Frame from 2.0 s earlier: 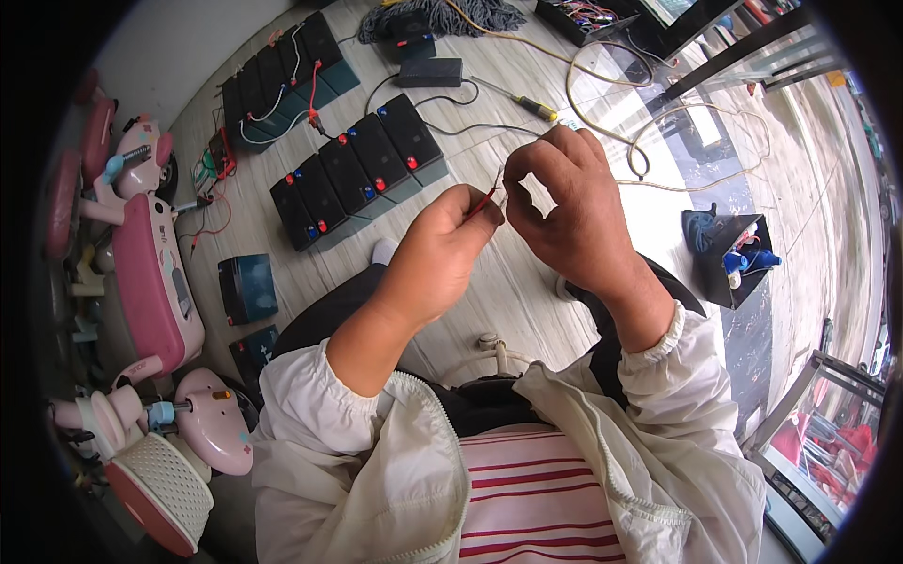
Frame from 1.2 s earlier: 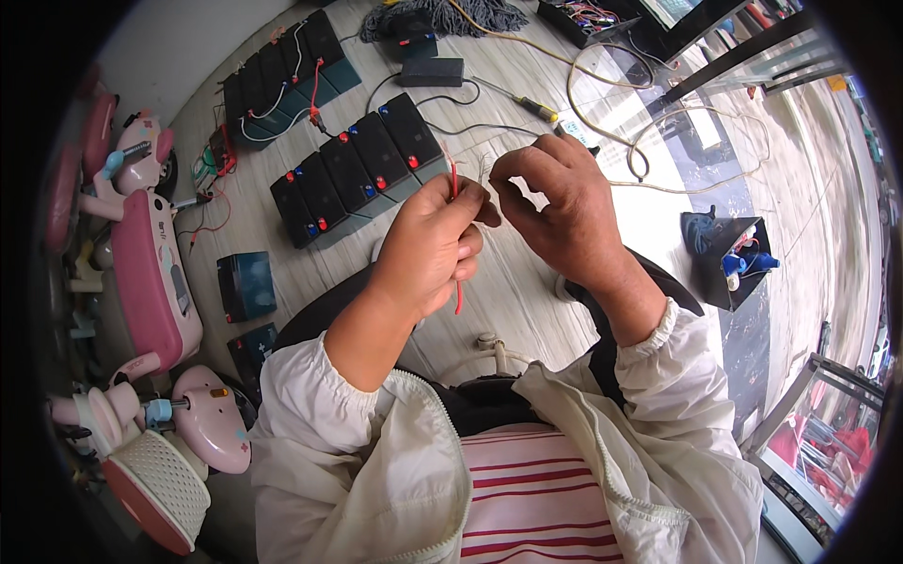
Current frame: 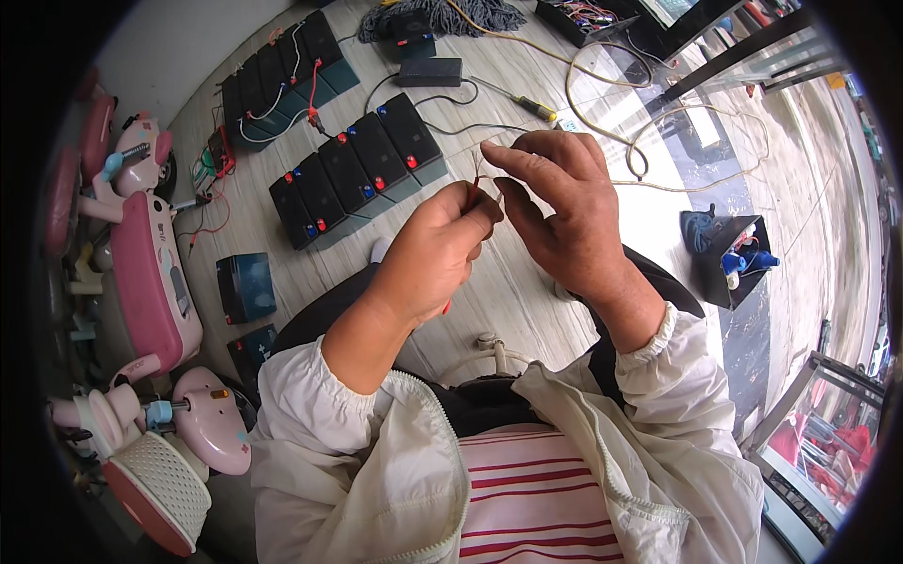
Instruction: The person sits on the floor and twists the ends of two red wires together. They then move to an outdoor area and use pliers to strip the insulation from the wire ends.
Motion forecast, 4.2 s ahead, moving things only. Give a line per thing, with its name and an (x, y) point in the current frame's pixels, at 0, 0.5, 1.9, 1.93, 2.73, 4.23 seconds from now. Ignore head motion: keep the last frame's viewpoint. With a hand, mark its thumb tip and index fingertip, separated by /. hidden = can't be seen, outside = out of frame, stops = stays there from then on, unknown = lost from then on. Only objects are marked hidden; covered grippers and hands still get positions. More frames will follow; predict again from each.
short red wires with stripped ends: (476, 186) (487, 194) (446, 180) (445, 180) (467, 195) (451, 189)
left hand: (498, 204)/(496, 212) (505, 215)/(499, 228) (475, 182)/(475, 196) (475, 183)/(476, 198) (494, 205)/(499, 217) (480, 199)/(481, 208)
right hand: (507, 192)/(493, 151) (509, 188)/(517, 176) (504, 178)/(507, 168) (504, 178)/(508, 167) (508, 186)/(493, 155) (503, 186)/(496, 150)

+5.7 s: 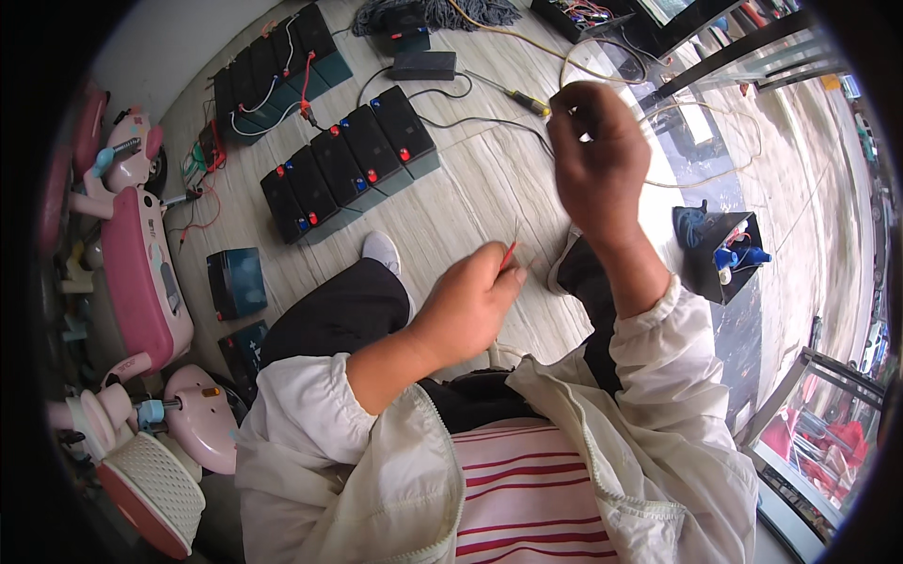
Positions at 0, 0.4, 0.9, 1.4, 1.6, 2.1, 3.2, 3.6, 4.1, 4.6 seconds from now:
short red wires with stripped ends: (506, 257) (469, 200) (479, 209) (481, 216) (480, 222) (425, 185) (449, 178) (449, 182) (482, 214) (484, 215)
left hand: (516, 257)/(504, 261) (494, 206)/(492, 218) (492, 219)/(475, 222) (488, 231)/(470, 230) (488, 235)/(472, 238) (447, 178)/(457, 193) (472, 183)/(469, 198) (478, 193)/(477, 208) (499, 230)/(491, 237) (499, 234)/(491, 244)
right hand: (551, 120)/(556, 110) (503, 179)/(501, 160) (511, 206)/(509, 189) (516, 209)/(512, 193) (542, 164)/(544, 150) (498, 212)/(491, 198) (497, 199)/(507, 181) (511, 180)/(516, 162) (516, 204)/(514, 192) (519, 211)/(511, 192)

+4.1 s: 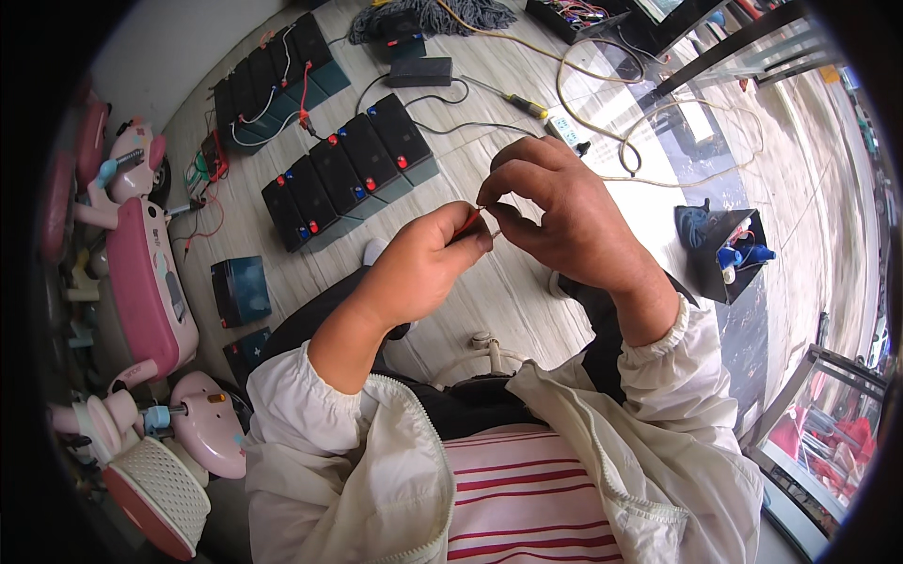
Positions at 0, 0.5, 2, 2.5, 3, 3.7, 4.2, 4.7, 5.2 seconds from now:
short red wires with stripped ends: (470, 221) (473, 222) (444, 197) (464, 216) (463, 215) (451, 213) (460, 204) (397, 184) (437, 192)
left hand: (488, 237)/(481, 244) (489, 241)/(482, 251) (468, 208)/(469, 221) (483, 231)/(480, 240) (479, 230)/(481, 240) (472, 224)/(471, 237) (484, 226)/(480, 240) (415, 179)/(429, 190) (455, 194)/(459, 205)
right hand: (503, 211)/(500, 199) (507, 217)/(497, 199) (489, 194)/(488, 175) (503, 208)/(497, 194) (490, 221)/(494, 201) (485, 199)/(484, 170) (488, 187)/(488, 181) (521, 176)/(521, 165) (482, 195)/(489, 184)

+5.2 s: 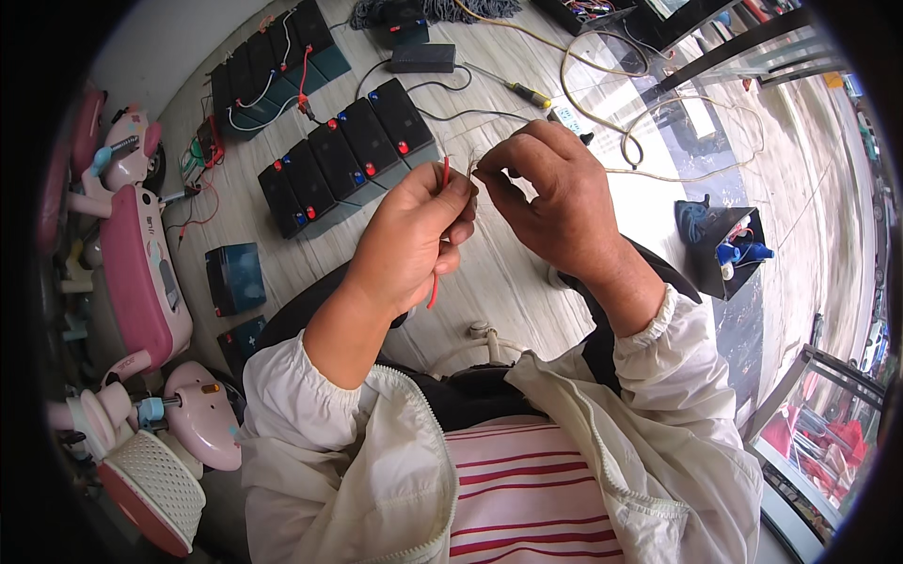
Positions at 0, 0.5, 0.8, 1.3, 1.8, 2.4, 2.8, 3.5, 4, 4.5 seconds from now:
short red wires with stripped ends: (446, 176) (469, 208) (475, 220) (469, 215) (401, 177) (443, 184) (440, 181) (469, 204) stops
left hand: (464, 179)/(468, 190) (489, 221)/(491, 232) (495, 233)/(494, 246) (488, 230)/(489, 238) (425, 177)/(431, 190) (460, 186)/(465, 199) (467, 191)/(465, 204) (485, 218)/(488, 227) (484, 217)/(483, 231) (481, 213)/(477, 230)
right hand: (492, 180)/(501, 170) (509, 185)/(497, 170) (511, 208)/(507, 197) (507, 208)/(508, 193) (606, 111)/(607, 102) (484, 200)/(500, 182) (498, 182)/(499, 159) (497, 207)/(498, 189) (496, 206)/(499, 185) (518, 160)/(523, 152)

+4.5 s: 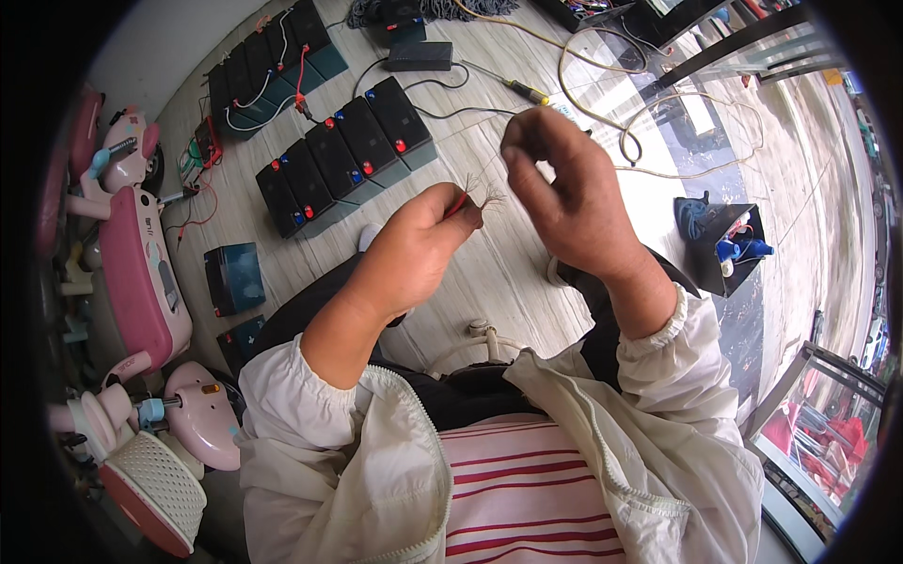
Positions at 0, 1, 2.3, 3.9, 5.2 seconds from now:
short red wires with stripped ends: (460, 202) (432, 182) (386, 170) (459, 198) (456, 197)
left hand: (477, 210)/(474, 227) (458, 182)/(459, 199) (412, 164)/(422, 174) (472, 214)/(467, 222) (476, 203)/(479, 209)
right hand: (513, 156)/(519, 148) (484, 186)/(488, 167) (573, 133)/(572, 117) (533, 145)/(533, 134) (491, 192)/(482, 170)

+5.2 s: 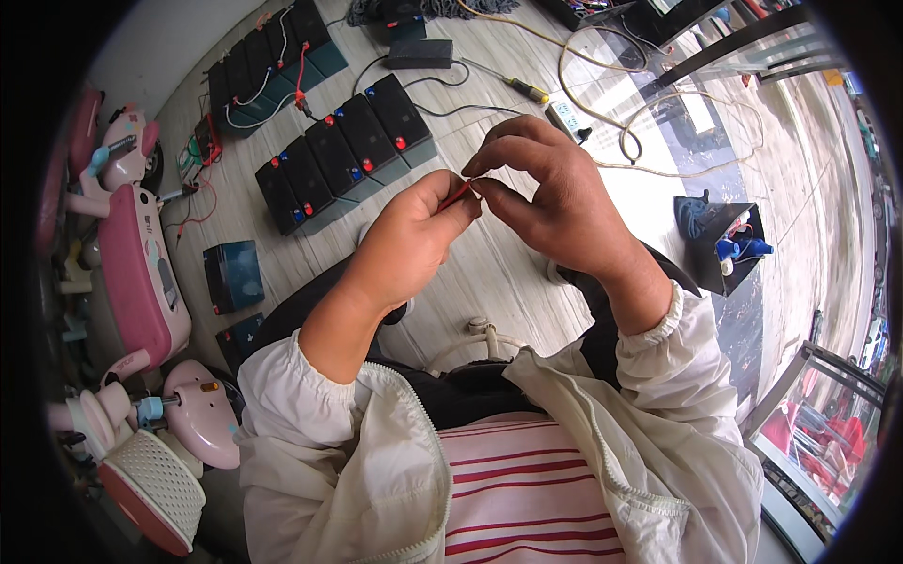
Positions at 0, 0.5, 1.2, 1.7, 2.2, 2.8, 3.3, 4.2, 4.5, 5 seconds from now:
short red wires with stripped ends: (457, 193) (460, 199) (461, 194) (462, 199) (464, 193) (418, 190) (434, 171) (460, 197) (463, 190) (391, 175)
left hand: (477, 199)/(480, 205) (479, 214)/(476, 216) (476, 211)/(470, 221) (475, 216)/(469, 220) (477, 213)/(468, 221) (433, 192)/(432, 216) (450, 169)/(457, 186) (477, 207)/(482, 213) (480, 205)/(483, 220) (427, 166)/(433, 180)
right hand: (492, 188)/(483, 166) (496, 189)/(491, 174) (496, 193)/(491, 175) (493, 190)/(489, 176) (492, 192)/(490, 178) (650, 68)/(654, 66) (484, 180)/(487, 168) (488, 197)/(485, 184) (503, 170)/(506, 157) (534, 168)/(534, 153)

